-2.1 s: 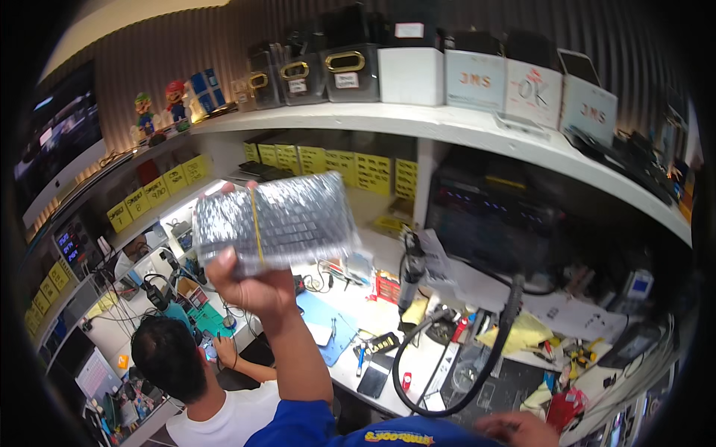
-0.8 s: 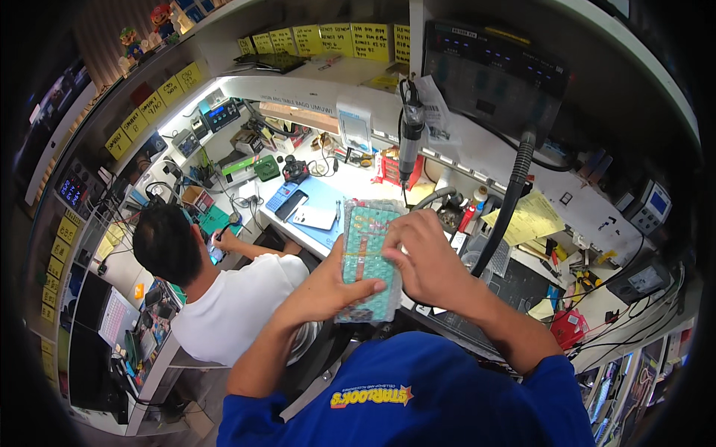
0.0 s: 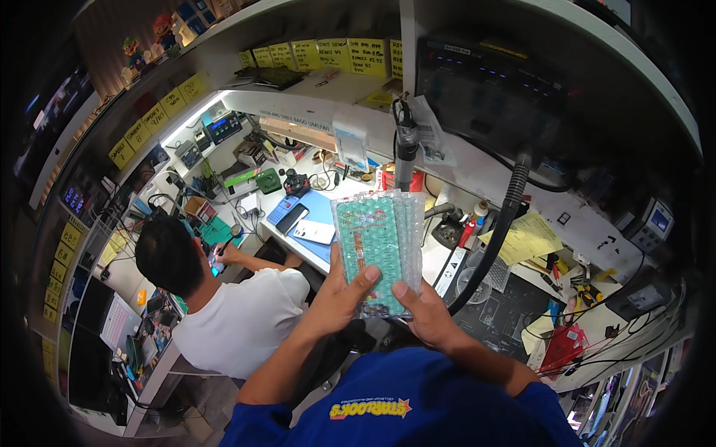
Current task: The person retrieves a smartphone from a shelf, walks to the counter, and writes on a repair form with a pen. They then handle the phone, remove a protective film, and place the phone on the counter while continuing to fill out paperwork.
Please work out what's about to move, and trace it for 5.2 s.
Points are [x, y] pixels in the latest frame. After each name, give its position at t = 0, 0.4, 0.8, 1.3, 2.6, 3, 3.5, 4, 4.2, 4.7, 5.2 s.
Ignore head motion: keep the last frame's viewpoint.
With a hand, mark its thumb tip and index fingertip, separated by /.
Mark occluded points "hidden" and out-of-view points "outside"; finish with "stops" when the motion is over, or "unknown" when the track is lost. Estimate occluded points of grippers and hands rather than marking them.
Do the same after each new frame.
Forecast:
stack of bubble-wrapped phone screens: [378, 251] [383, 247] [397, 245] [373, 249] [326, 248] [220, 78] [275, 27] [285, 20] [280, 25] [280, 30] [281, 21]
single bubble-wrapped teal phone screen: hidden hidden hidden [349, 333] [320, 331] [299, 273] [325, 306] [335, 294] [337, 292] [349, 292] [353, 296]
left hand: [374, 263]/[372, 241] [355, 259]/[352, 243] [291, 264]/[301, 244] [372, 286]/[375, 268] [328, 281]/[335, 246] [295, 228]/[300, 211] [329, 261]/[346, 254] [341, 255]/[355, 251] [343, 254]/[357, 248] [355, 254]/[368, 249] [356, 254]/[368, 249]
right hand: [396, 283]/[379, 267] [399, 272]/[391, 254] [406, 258]/[392, 251] [387, 278]/[384, 260] [338, 284]/[335, 229] [245, 84]/[229, 62] [289, 28]/[278, 20] [291, 22]/[294, 8] [285, 28]/[285, 12] [287, 35]/[291, 20] [282, 33]/[293, 26]

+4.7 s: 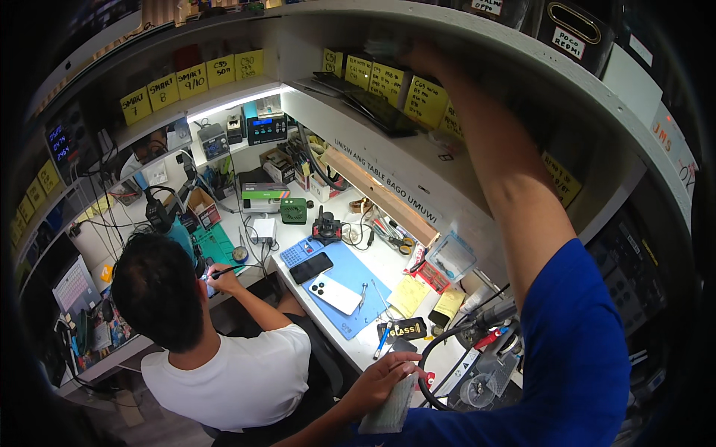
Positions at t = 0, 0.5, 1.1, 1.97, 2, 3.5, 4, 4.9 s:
left hand: [410, 366]/[420, 359] [410, 366]/[418, 359] [420, 362]/[429, 357] [441, 363]/[446, 360] [445, 364]/[451, 362] unknown
right hand: [394, 58]/[402, 43] [390, 53]/[402, 51] [394, 64]/[405, 57] [419, 76]/[420, 64] [416, 85]/[416, 71] unknown

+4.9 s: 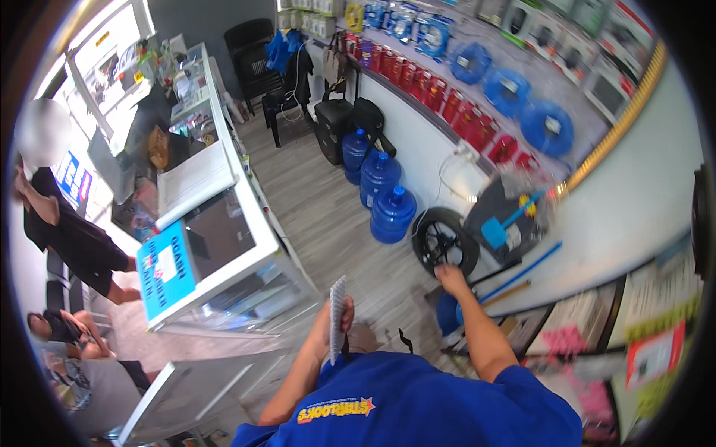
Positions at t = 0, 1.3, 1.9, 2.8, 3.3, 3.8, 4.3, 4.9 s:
single bubble-wrapped teal phone screen: [337, 318] [256, 96] [255, 86] [258, 79] [257, 80] [255, 94] [253, 86] [250, 105]
black smartphone with white charging cable: hidden [286, 86] [288, 110] [284, 99] [287, 100] [287, 100] [287, 100] hidden
left hand: [339, 292]/[350, 307] [252, 93]/[260, 98] [250, 90]/[258, 89] [255, 84]/[261, 84] [252, 84]/[258, 84] [250, 98]/[256, 97] [244, 90]/[253, 90] [242, 102]/[245, 108]
right hand: [438, 268]/[439, 273] [284, 93]/[283, 96] [287, 112]/[292, 111] [291, 95]/[282, 102] [292, 101]/[294, 106] [287, 132]/[291, 137] [288, 127]/[289, 130] [266, 99]/[264, 109]

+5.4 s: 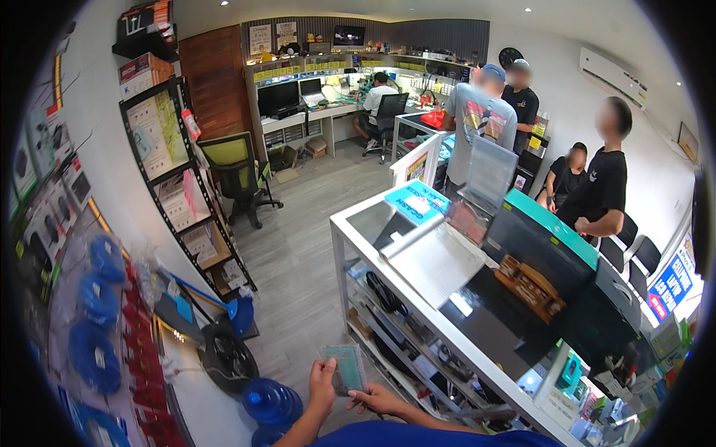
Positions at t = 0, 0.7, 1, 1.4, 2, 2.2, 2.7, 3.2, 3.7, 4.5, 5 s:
single bubble-wrapped teal phone screen: [346, 370] [314, 272] [302, 233] [311, 197] [326, 147] [342, 134] [394, 117] [451, 118] stops
clear ballpoint pen: hidden hidden hidden hidden hidden hidden hidden hidden hidden [473, 111] [457, 109]
left hand: [329, 360]/[332, 359] [309, 247]/[309, 243] [299, 209]/[300, 209] [306, 178]/[306, 177] [321, 136]/[320, 135] [339, 123]/[339, 123] [387, 102]/[390, 102] [438, 103]/[440, 105] [478, 118]/[484, 116] [470, 114]/[480, 116] [465, 110]/[472, 111]
right hand: [351, 394]/[348, 394] [312, 278]/[315, 290] [300, 236]/[301, 248] [309, 200]/[310, 208] [328, 147]/[329, 151] [344, 135]/[345, 138] [392, 114]/[394, 116] [447, 115]/[454, 114] [464, 117]/[466, 119] [465, 111]/[474, 112] [450, 110]/[461, 110]

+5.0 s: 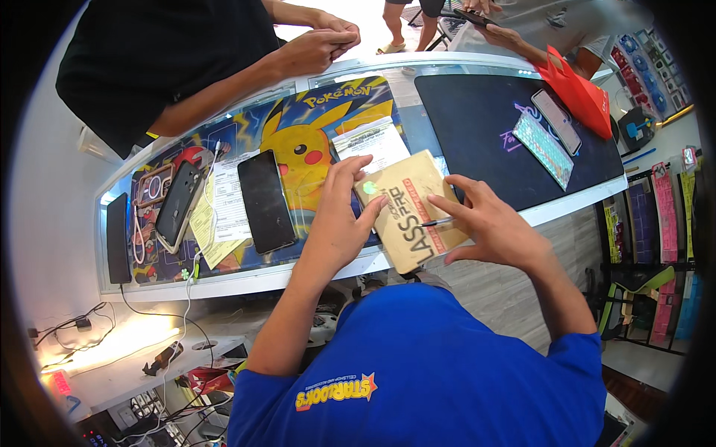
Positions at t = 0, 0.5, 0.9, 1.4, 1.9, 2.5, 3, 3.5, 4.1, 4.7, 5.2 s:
brown Glass Pro cardboard sleeve: [411, 210] [426, 184] [420, 214] [506, 141] [497, 148] [496, 141] [505, 139] [399, 221] [380, 183] [377, 175] [377, 175]
pad of white repair forms: [371, 151] [367, 169] [365, 190] [377, 179] [387, 200] [386, 189] [394, 190] [384, 177] [372, 165] stops
clear ballpoint pen: [444, 221] [462, 229] [476, 235] [582, 187] [572, 185] [571, 181] [579, 182] [461, 244] [428, 208] [458, 110] [403, 133]
left hand: [388, 202]/[370, 158] [391, 235]/[382, 178] [397, 265]/[368, 186] [396, 228]/[388, 189] [407, 254]/[405, 223] [415, 242]/[413, 223] [398, 175]/[376, 182] [370, 88]/[369, 83] [357, 132]/[355, 121] [397, 217]/[386, 171] [384, 226]/[377, 194]
right hand: [453, 261]/[432, 197] [461, 252]/[442, 192] [461, 254]/[443, 226] [554, 164]/[546, 150] [543, 161]/[531, 151] [544, 154]/[532, 150] [554, 155]/[541, 145] [445, 245]/[410, 246] [415, 212]/[387, 202] [458, 77]/[430, 69] [357, 143]/[361, 158]

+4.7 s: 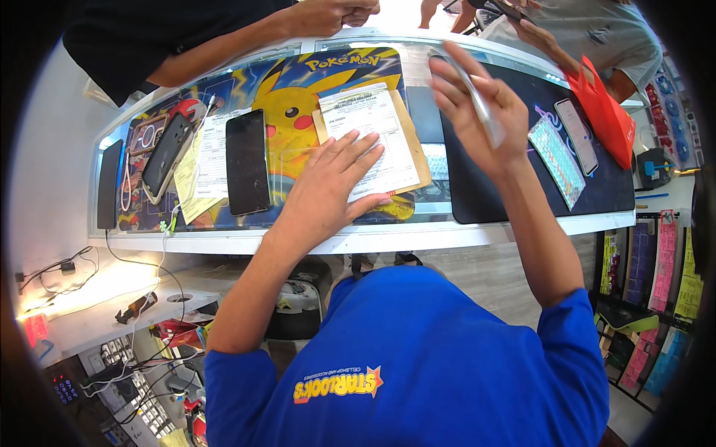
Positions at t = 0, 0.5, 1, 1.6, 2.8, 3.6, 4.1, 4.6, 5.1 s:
mint-green smartphone with black screen: [247, 162] [247, 162] [247, 162] [244, 153] [225, 158] stops
clear ballpoint pen: [473, 98] [407, 111] [405, 119] [412, 112] [403, 115] [411, 102] [404, 106] [404, 106] [418, 93]
left hand: [385, 200]/[381, 148] [368, 206]/[366, 171] [368, 207]/[367, 174] [260, 172]/[239, 145] [352, 203]/[359, 177] stops
right hand: [478, 61]/[450, 49] [353, 113]/[357, 130] [351, 136]/[361, 140] [356, 130]/[365, 142] [352, 135]/[361, 138] [355, 128]/[363, 133] [357, 130]/[367, 136] [360, 130]/[368, 133] [365, 116]/[372, 129]

